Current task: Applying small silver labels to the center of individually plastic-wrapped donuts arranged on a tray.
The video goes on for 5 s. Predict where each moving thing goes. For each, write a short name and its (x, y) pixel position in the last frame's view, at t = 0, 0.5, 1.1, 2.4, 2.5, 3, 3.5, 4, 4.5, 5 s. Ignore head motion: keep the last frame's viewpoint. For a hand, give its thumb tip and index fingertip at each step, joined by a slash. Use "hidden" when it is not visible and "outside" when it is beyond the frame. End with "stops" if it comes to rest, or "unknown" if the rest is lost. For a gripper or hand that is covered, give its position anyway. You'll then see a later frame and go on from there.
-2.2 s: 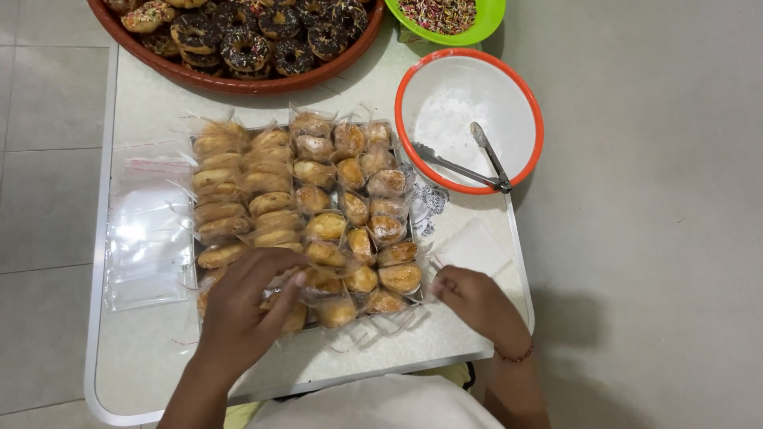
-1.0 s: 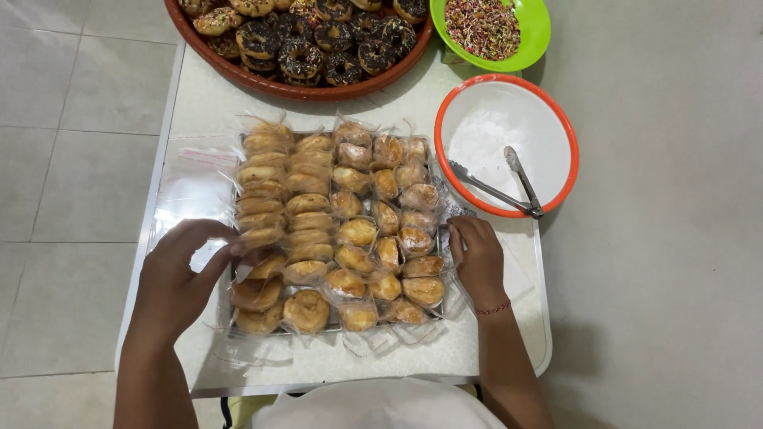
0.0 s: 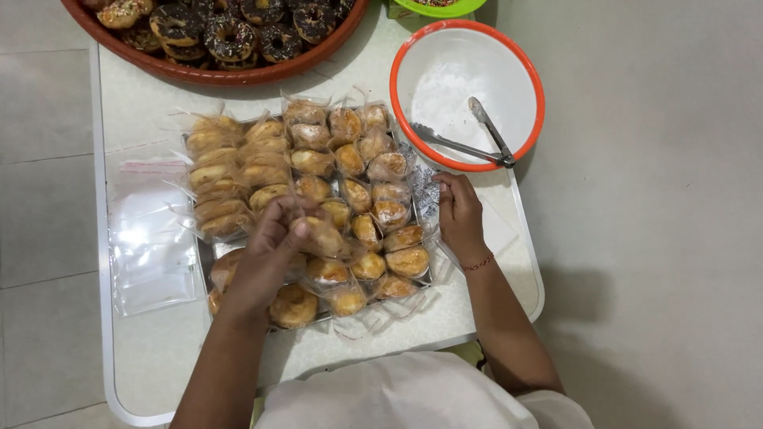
plastic-wrapped plain donut: (320, 237) (323, 241) (313, 226) (333, 234) (334, 233) (334, 233) (337, 233) (327, 228) stops
small silver label: hidden hidden hidden (385, 206) (384, 204) (362, 214) (356, 227) (340, 219) (329, 225) (325, 229)
left hand: (302, 224)/(309, 205) (309, 231)/(321, 224) (314, 246)/(308, 200) (314, 244)/(313, 206) (314, 244)/(313, 205) (319, 242)/(318, 205) (317, 242)/(316, 206) (312, 235)/(308, 198) stops
right hand: (446, 184)/(434, 178) (460, 191)/(443, 181) (445, 165)/(426, 139) (389, 191)/(379, 151) (385, 195)/(379, 157) (372, 207)/(364, 167) (371, 218)/(361, 181) (397, 179)/(367, 166) (381, 211)/(351, 190) (369, 221)/(344, 192)

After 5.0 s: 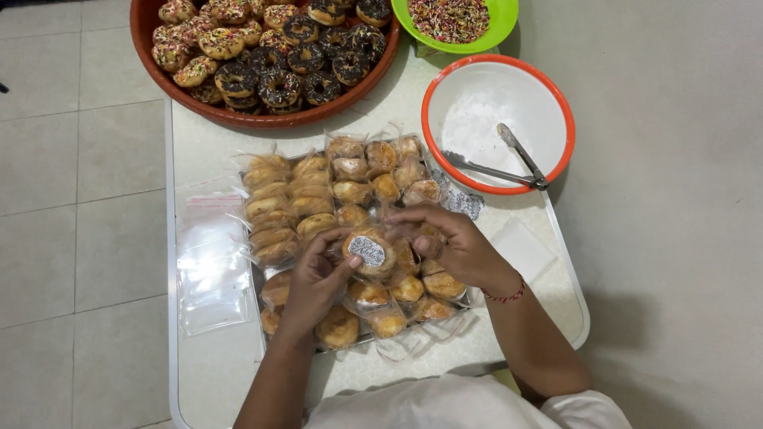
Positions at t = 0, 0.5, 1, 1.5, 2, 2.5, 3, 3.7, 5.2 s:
plastic-wrapped plain donut: (368, 253) (380, 248) (287, 251) hidden hidden hidden (283, 280) stops
plastic-wrapped plain donut: (278, 280) (278, 280) (278, 280) (278, 280) (282, 287) (281, 290) (225, 274) (346, 271) (369, 268)
left hand: (357, 260)/(351, 227) (364, 270)/(347, 231) (227, 303)/(228, 282) (254, 321)/(265, 284) (270, 302)/(267, 284) (254, 302)/(258, 286) (195, 295)/(180, 295) (347, 291)/(319, 255) (357, 284)/(344, 250)
right hand: (408, 243)/(383, 216) (401, 251)/(392, 190) (319, 263)/(312, 242) (303, 269)/(275, 268) (296, 271)/(284, 271) (305, 274)/(314, 282) (465, 218)/(454, 215) (472, 228)/(461, 212) (480, 210)/(472, 204)

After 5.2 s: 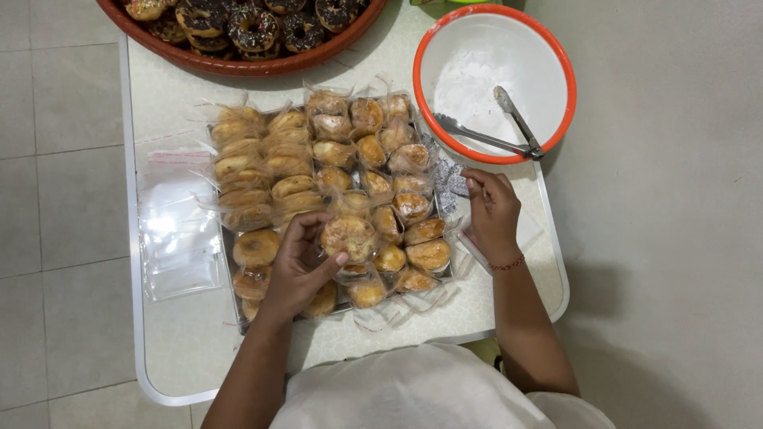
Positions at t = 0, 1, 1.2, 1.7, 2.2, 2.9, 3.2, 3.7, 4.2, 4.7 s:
plastic-wrapped plain donut: (348, 238) (351, 241) (352, 241) (354, 241) (355, 241) (355, 238) (355, 235) (353, 234) (353, 236) (372, 214)
small silver label: (458, 184) (373, 181) (378, 192) (379, 194) (375, 209) (364, 222) (364, 230) (360, 239) (358, 242) (379, 229)
left hand: (336, 254)/(323, 217) (348, 263)/(338, 220) (347, 262)/(337, 219) (346, 261)/(336, 219) (349, 264)/(338, 220) (349, 261)/(334, 218) (349, 260)/(335, 218) (351, 261)/(333, 216) (351, 259)/(333, 218) (320, 282)/(293, 237)
right hand: (470, 180)/(462, 173) (382, 175)/(375, 168) (391, 182)/(383, 175) (392, 183)/(385, 174) (386, 195)/(377, 190) (374, 197)/(361, 203) (374, 205)/(365, 210) (376, 209)/(350, 182) (376, 218)/(351, 192) (389, 222)/(368, 151)

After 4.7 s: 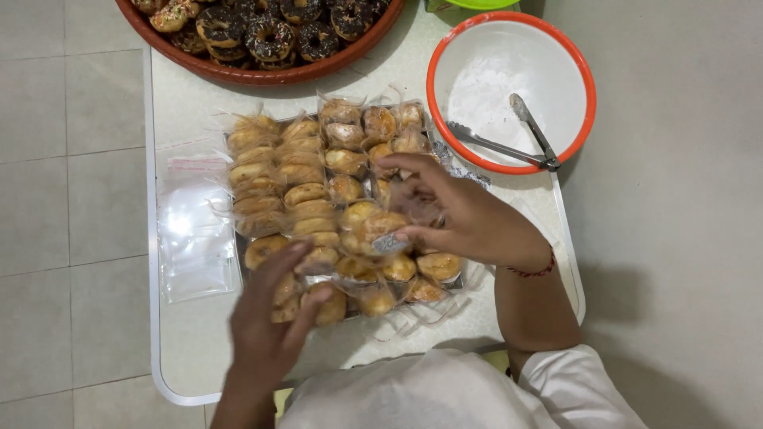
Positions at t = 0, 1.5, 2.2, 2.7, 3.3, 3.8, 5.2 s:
plastic-wrapped plain donut: (265, 251) (257, 233) (259, 227) stops
plastic-wrapped plain donut: (380, 232) hidden hidden (263, 241) stops
plastic-wrapped plain donut: (284, 290) (284, 290) (275, 318) (281, 304) (379, 234) (366, 209) (363, 221)
left hand: (329, 293)/(303, 248) (236, 234)/(225, 226) (274, 329)/(273, 297) (240, 305)/(247, 291) (261, 253)/(278, 184) (336, 222)/(337, 209) (347, 227)/(352, 210)
right hand: (399, 236)/(379, 165) (257, 259)/(245, 258) (263, 298)/(259, 272) (358, 280)/(340, 231) (369, 254)/(361, 217) (485, 193)/(485, 180) (480, 216)/(479, 211)

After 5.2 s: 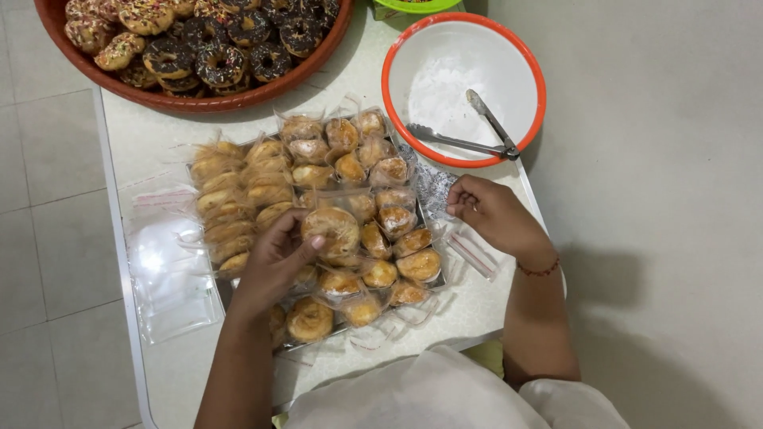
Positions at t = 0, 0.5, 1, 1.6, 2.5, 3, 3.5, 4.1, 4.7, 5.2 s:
plastic-wrapped plain donut: (330, 232) (330, 232) (333, 234) (332, 234) (330, 234) (326, 229) (327, 232) (345, 222) (252, 314) (264, 310)
small silver label: hidden (397, 186) (363, 170) (348, 176) (335, 217) (329, 228) (329, 233) (348, 233) hidden hidden
left hand: (321, 240)/(325, 223) (322, 239)/(326, 223) (320, 242)/(327, 222) (322, 244)/(326, 222) (319, 241)/(325, 221) (317, 237)/(319, 216) (320, 238)/(321, 216) (299, 265)/(291, 215) (212, 354)/(205, 322) (221, 278)/(219, 278)
right hand: (453, 210)/(450, 205) (413, 180)/(406, 172) (381, 165)/(373, 156) (364, 170)/(361, 159) (352, 202)/(343, 202) (345, 208)/(340, 215) (341, 229)/(344, 221) (374, 238)/(347, 177) (287, 304)/(236, 298) (294, 302)/(267, 301)

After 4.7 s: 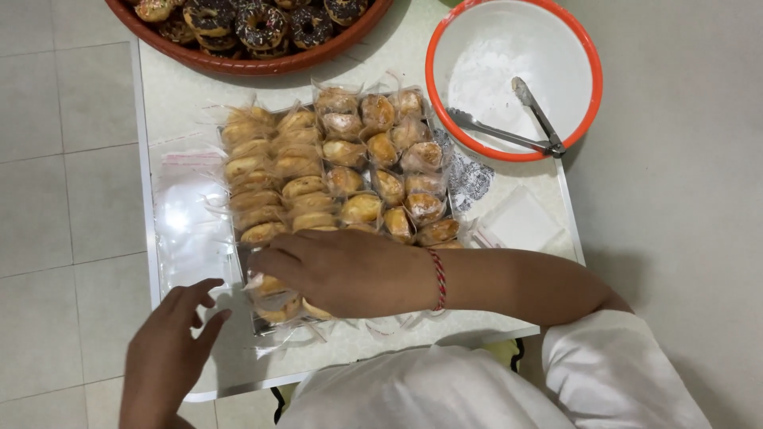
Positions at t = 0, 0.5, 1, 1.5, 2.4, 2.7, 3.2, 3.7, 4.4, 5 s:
plastic-wrapped plain donut: (271, 282) (282, 279) hidden hidden hidden hidden (297, 277) hidden hidden hidden
plastic-wrapped plain donut: (277, 309) (277, 309) (277, 309) (279, 307) (289, 271) (275, 273) (276, 256) (340, 183) (362, 198) (360, 213)
plastic-wrapped plain donut: (317, 310) (317, 310) (317, 310) (317, 310) (313, 293) (318, 290) (328, 284) stops
left hand: (225, 316)/(220, 285) (240, 243)/(238, 242) (221, 267)/(208, 268) (248, 336)/(259, 313) (247, 256)/(249, 258) (223, 261)/(226, 262) (210, 238)/(216, 242) (269, 173)/(306, 156) (355, 214)/(348, 181) (357, 232)/(360, 198)
right hand: (305, 277)/(256, 265) (312, 275)/(286, 271) (272, 264)/(251, 261) (271, 265)/(253, 259) (325, 306)/(322, 307) (343, 275)/(309, 260) (353, 269)/(348, 232) (467, 183)/(450, 166) (454, 185)/(449, 160) (479, 185)/(486, 183)

